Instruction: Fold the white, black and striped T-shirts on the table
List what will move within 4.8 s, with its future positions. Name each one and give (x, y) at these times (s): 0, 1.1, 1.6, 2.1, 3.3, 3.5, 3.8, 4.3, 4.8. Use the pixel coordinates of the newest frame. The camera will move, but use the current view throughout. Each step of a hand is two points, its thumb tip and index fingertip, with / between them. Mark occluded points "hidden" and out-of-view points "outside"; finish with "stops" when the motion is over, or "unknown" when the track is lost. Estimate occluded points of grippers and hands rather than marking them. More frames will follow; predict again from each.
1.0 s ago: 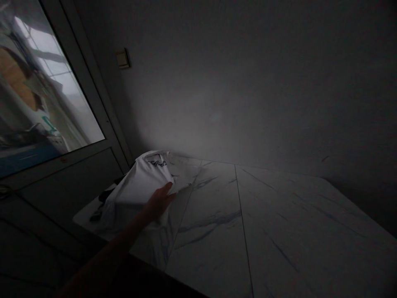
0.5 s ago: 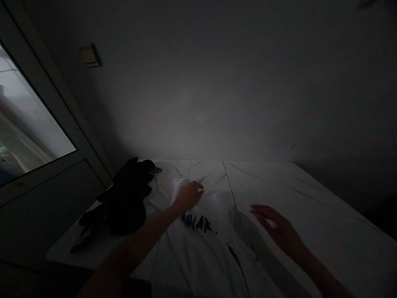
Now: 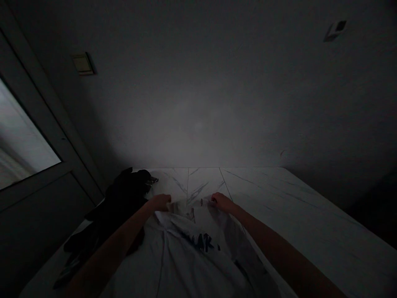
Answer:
white T-shirt with dark lettering: (195, 261) (201, 143) (200, 159) (222, 267) (200, 217) (199, 215) (200, 213) (202, 224) (203, 235)
left hand: (166, 211)/(170, 205) (143, 63)/(142, 60) (151, 146)/(143, 151) unknown
right hand: (212, 205)/(211, 203) (276, 65)/(275, 73) (284, 129)/(273, 133) outside/(378, 104) (224, 170)/(222, 171) (224, 170)/(221, 171) (221, 168)/(219, 168) (228, 182)/(231, 177) (242, 208)/(243, 199)

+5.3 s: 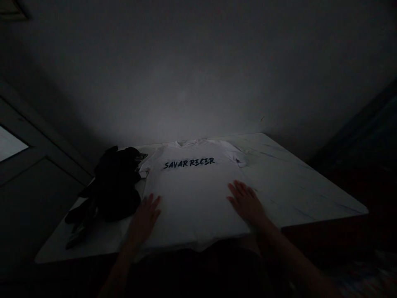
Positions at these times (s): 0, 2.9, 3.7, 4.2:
white T-shirt with dark lettering: (192, 192) (193, 185) (191, 176) (193, 178)
left hand: (158, 210)/(160, 198) (188, 206)/(192, 201) (168, 146)/(169, 144) (168, 143)/(167, 143)
right hand: (229, 198)/(228, 185) (220, 188)/(214, 181) (217, 142)/(217, 139) (228, 140)/(228, 140)

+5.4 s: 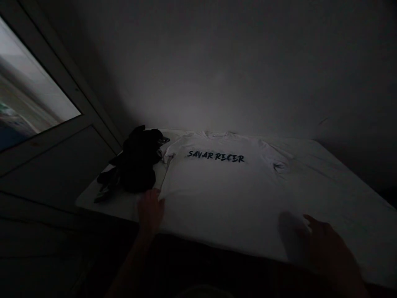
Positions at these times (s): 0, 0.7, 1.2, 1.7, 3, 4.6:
white T-shirt with dark lettering: (218, 186) (214, 185) (216, 176) (213, 177) (213, 169) (209, 175)
left hand: (163, 196)/(161, 192) (157, 200)/(158, 191) (171, 163)/(168, 157) (166, 147)/(154, 141) (219, 146)/(219, 142) (262, 163)/(266, 156)
right hand: (295, 227)/(292, 214) (257, 189)/(251, 182) (165, 146)/(163, 145) (168, 135)/(164, 135) (286, 150)/(289, 149) (288, 145)/(288, 145)

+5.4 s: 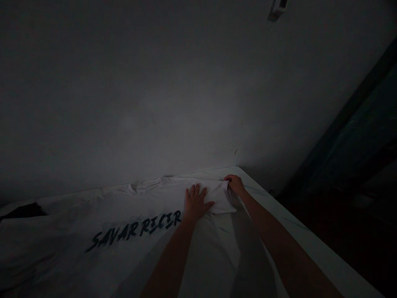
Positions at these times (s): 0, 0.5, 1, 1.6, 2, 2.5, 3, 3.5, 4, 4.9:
white T-shirt with dark lettering: (146, 255) (147, 260) (143, 265) (143, 281) outside outside outside (138, 280) (137, 278) (161, 280)
left hand: (213, 202)/(206, 188) (194, 197)/(198, 185) (139, 208)/(140, 196) (122, 211)/(124, 202) outside/(63, 283) outside outside outside outside outside
right hand: (229, 183)/(223, 181) (206, 196)/(206, 188) (145, 222)/(146, 206) (166, 201)/(171, 192) (192, 262)/(196, 237) outside outside/(214, 293) (37, 237)/(23, 227) (57, 211)/(47, 217) (159, 194)/(155, 194)

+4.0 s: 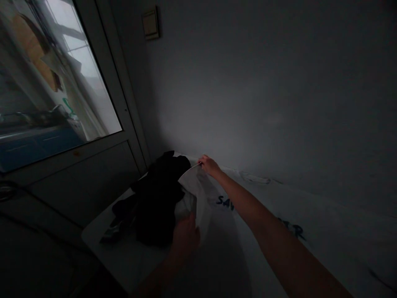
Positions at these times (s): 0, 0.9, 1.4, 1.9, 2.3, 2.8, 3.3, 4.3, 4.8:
white T-shirt with dark lettering: (251, 244) (269, 263) (266, 255) (254, 246) (262, 260) (286, 281) outside outside (265, 248)
left hand: (194, 229)/(195, 218) (236, 280)/(245, 269) (237, 238)/(241, 234) (225, 180)/(231, 174) (228, 183)/(232, 177) (221, 246)/(228, 233) outside outside (242, 187)/(246, 184)
right hand: (202, 165)/(198, 166) (273, 191)/(268, 188) (274, 191)/(268, 190) (227, 186)/(227, 176) (223, 200)/(225, 186) (221, 279)/(222, 247) outside outside (277, 196)/(280, 197)

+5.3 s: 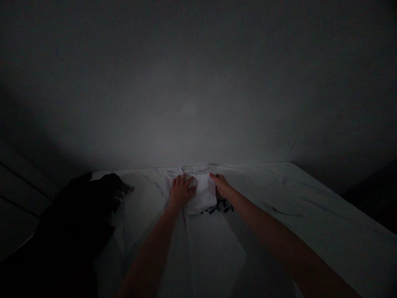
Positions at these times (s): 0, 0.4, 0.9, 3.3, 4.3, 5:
white T-shirt with dark lettering: (217, 232) (217, 236) (216, 234) (232, 253) (213, 236) (210, 233)
right hand: (209, 173)/(206, 176) (210, 196)/(210, 193) (210, 180)/(210, 177) (279, 229)/(270, 219) (234, 172)/(226, 168) (225, 171)/(221, 165)

